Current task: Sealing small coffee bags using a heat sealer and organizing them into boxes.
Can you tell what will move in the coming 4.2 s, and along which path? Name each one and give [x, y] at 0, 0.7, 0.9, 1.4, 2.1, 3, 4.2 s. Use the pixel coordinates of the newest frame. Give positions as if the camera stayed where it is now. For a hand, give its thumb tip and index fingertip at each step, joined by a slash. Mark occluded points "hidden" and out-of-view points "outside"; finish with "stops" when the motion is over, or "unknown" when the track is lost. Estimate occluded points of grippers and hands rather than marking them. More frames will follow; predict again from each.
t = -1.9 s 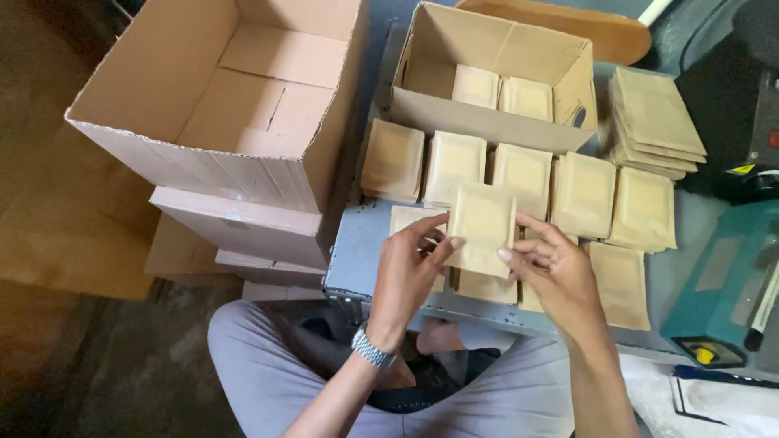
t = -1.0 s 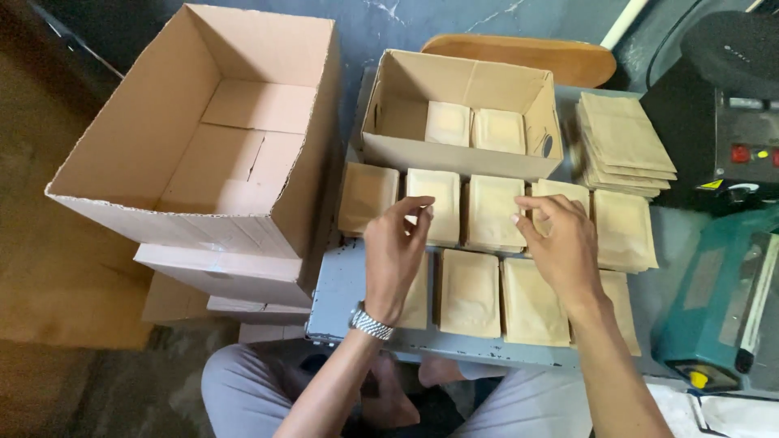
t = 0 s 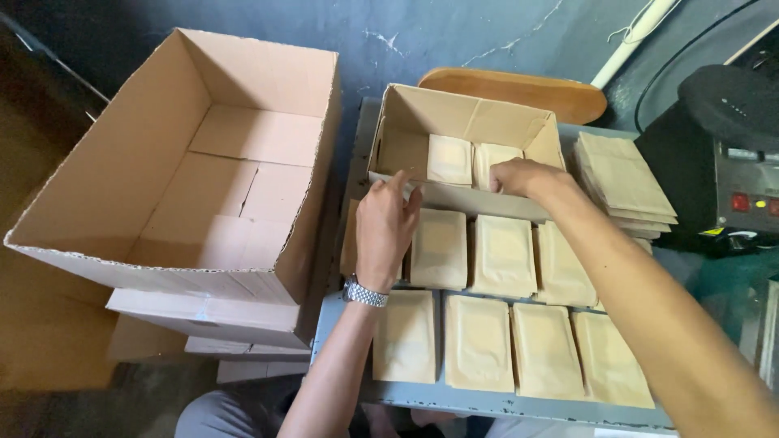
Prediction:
kraft paper coffee bag: [449, 159] [449, 159] [447, 158] [450, 160] [446, 163] [473, 190] [584, 342]
left hand: [416, 187]/[414, 179] [412, 200]/[413, 179] [412, 199]/[413, 180] [410, 202]/[411, 183] [412, 207]/[412, 188] [427, 201]/[411, 174] [575, 345]/[556, 339]
right hand: [506, 197]/[498, 191] [462, 166]/[471, 165] [437, 170]/[469, 172] [446, 176]/[480, 162] [437, 176]/[471, 170] [474, 185]/[489, 181] [618, 377]/[617, 404]

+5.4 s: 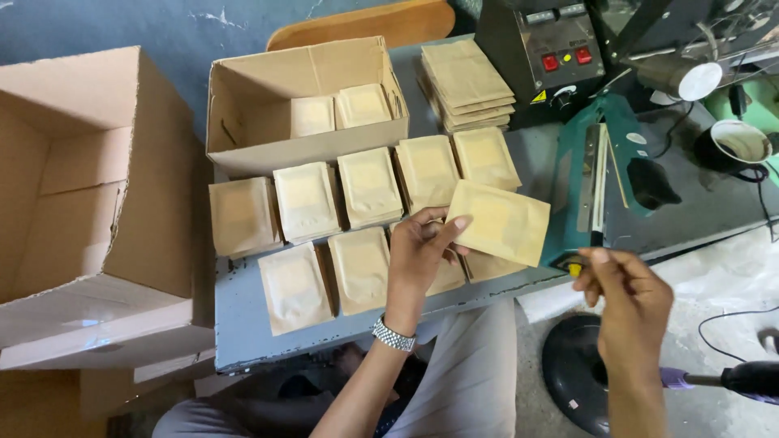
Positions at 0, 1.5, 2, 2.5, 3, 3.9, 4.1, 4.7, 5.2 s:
kraft paper coffee bag: [498, 223] [568, 174] stops
left hand: [469, 219]/[463, 216] [532, 170]/[535, 164] [534, 176]/[532, 167] [533, 177]/[535, 167] [529, 176]/[536, 168] [534, 174]/[537, 165] [532, 174]/[537, 166] [536, 169]/[536, 161] [549, 199]/[541, 160]
right hand: [595, 252]/[584, 251] [626, 219]/[621, 204] [624, 218]/[617, 209] stops

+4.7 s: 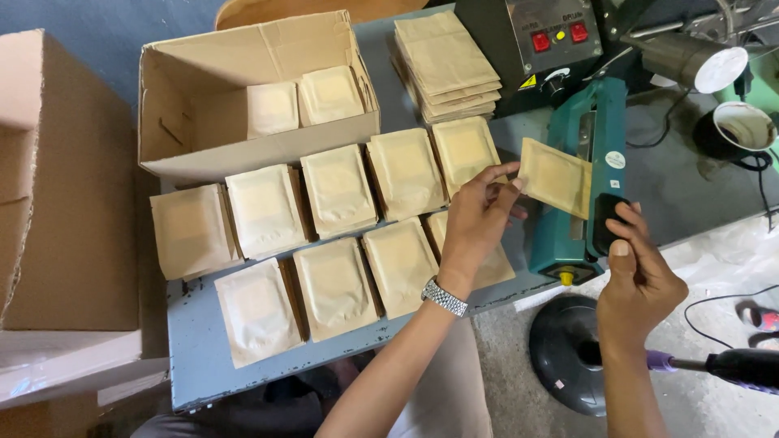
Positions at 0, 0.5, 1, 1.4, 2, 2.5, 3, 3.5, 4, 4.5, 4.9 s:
left hand: [521, 179]/[521, 166] [537, 211]/[527, 164] [526, 206]/[535, 166] [538, 182]/[538, 172] [547, 158]/[535, 163] [540, 153]/[530, 152] [532, 169]/[530, 159] [535, 178]/[529, 165] [521, 178]/[523, 169] [525, 183]/[522, 165] [532, 183]/[519, 159]
right hand: [619, 235]/[611, 224] [621, 238]/[611, 225] [624, 239]/[614, 226] [667, 219]/[657, 207] [670, 202]/[650, 204] [629, 236]/[614, 229] stops

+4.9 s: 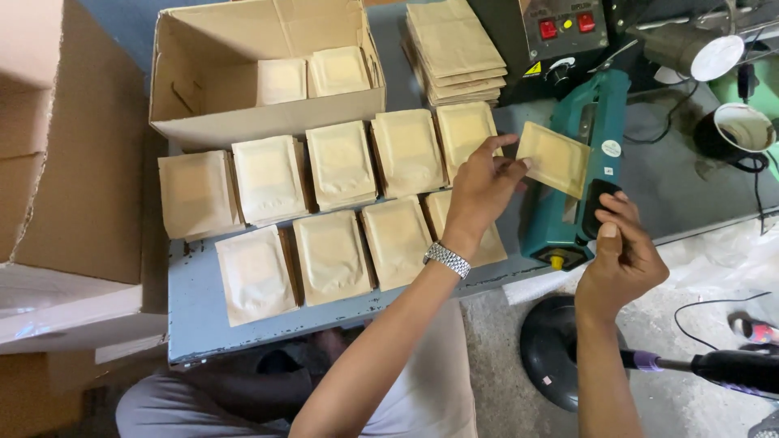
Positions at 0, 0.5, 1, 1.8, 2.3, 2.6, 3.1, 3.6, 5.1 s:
kraft paper coffee bag: [554, 159] [550, 160] [546, 166] [346, 263] [277, 297] [283, 307] [276, 311] [273, 307] [264, 273]
teal heat sealer: [585, 168] [585, 167] [589, 167] [571, 177] stops
left hand: [528, 161]/[518, 139] [537, 160]/[514, 132] [527, 168]/[508, 140] [300, 258]/[307, 240] [217, 276]/[232, 302] [242, 287]/[243, 294] [228, 285]/[237, 290] [240, 276]/[243, 299] [228, 310]/[240, 315]
right hand: [611, 216]/[603, 209] [608, 220]/[598, 210] [619, 220]/[610, 206] [351, 235]/[350, 218] [313, 251]/[318, 249] [274, 283]/[283, 284] [290, 273]/[296, 271] [281, 253]/[311, 283] [285, 287]/[305, 297]

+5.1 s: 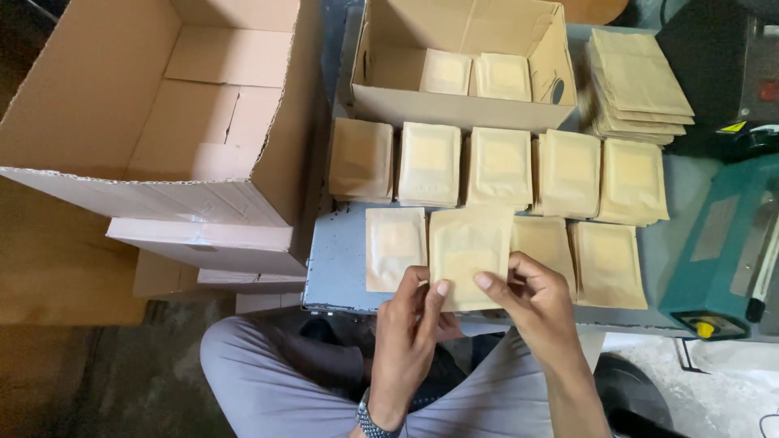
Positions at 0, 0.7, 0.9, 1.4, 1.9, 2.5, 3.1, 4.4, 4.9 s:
kraft paper coffee bag: [470, 258] [495, 290] [469, 296] [462, 315] [477, 320] [431, 280] [475, 262] [465, 332] [626, 261]
left hand: [446, 284]/[443, 290] [451, 288]/[464, 300] [470, 304]/[481, 316] [443, 282]/[439, 306] [454, 285]/[462, 294] [383, 248]/[402, 268] [466, 303]/[455, 280] [451, 299]/[445, 283] [445, 294]/[446, 288]
right hand: [478, 276]/[492, 291] [555, 241]/[484, 225] [483, 281]/[482, 275] [456, 278]/[469, 291] [469, 289]/[485, 290] [474, 313]/[481, 319] [484, 284]/[486, 271] [507, 317]/[481, 318] [649, 265]/[661, 238]

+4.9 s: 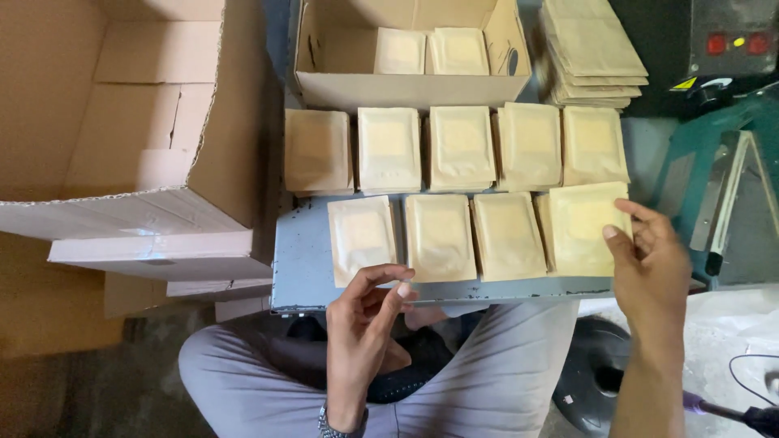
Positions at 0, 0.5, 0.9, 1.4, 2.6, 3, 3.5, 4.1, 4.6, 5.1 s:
kraft paper coffee bag: [590, 229] [574, 232] stops
kraft paper coffee bag: [399, 52] [399, 52] [399, 52] [399, 52] [387, 47] outside [418, 124] [475, 162] [613, 204] [738, 218]
teal heat sealer: [713, 195] [713, 195] [713, 195] [713, 195] [713, 195] [713, 195] [713, 195] [713, 195] [713, 195] outside
left hand: [405, 284]/[408, 277] [406, 288]/[409, 281] [391, 279]/[396, 269] [372, 109]/[355, 80] [350, 117]/[341, 66] [345, 94]/[321, 40] [392, 130]/[387, 133] [454, 169]/[447, 170] [590, 180]/[578, 200] [719, 192]/[714, 200]
right hand: [610, 231]/[620, 202] [594, 231]/[606, 215] [580, 232]/[590, 218] [510, 95]/[515, 74] [386, 75]/[382, 53] outside [455, 92]/[459, 96] [527, 184]/[511, 190] outside outside

